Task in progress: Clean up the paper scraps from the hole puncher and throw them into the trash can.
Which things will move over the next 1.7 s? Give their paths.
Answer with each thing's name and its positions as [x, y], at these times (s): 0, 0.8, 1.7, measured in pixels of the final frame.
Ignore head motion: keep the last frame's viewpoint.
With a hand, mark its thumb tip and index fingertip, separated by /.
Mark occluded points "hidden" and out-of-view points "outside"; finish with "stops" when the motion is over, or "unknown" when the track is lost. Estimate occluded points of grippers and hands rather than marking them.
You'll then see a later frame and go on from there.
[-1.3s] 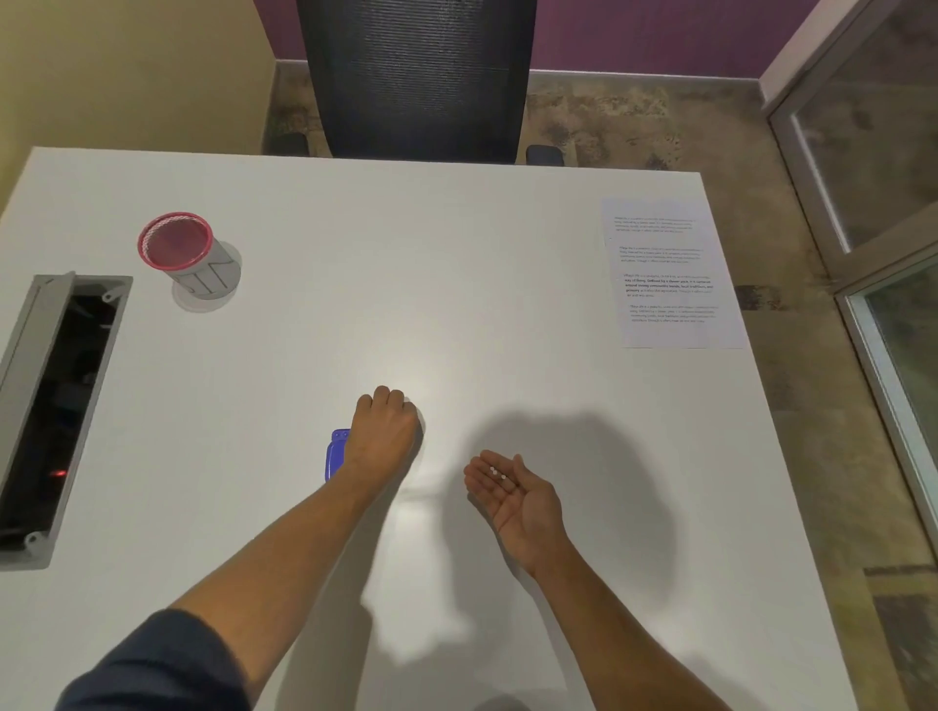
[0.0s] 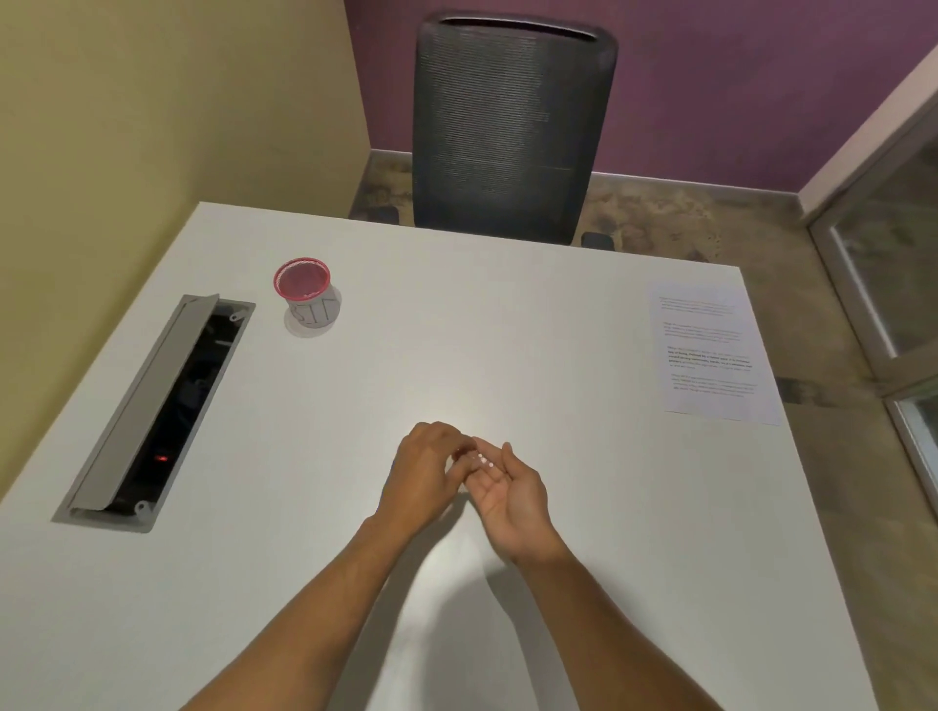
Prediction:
blue hole puncher: hidden [411, 482] [313, 393]
small white paper scraps: [487, 462] [437, 416] [323, 275]
left hand: [474, 453]/[475, 452] [399, 478]/[401, 466] [294, 388]/[305, 376]
right hand: [502, 444]/[467, 445] [453, 403]/[424, 406] [327, 255]/[311, 268]

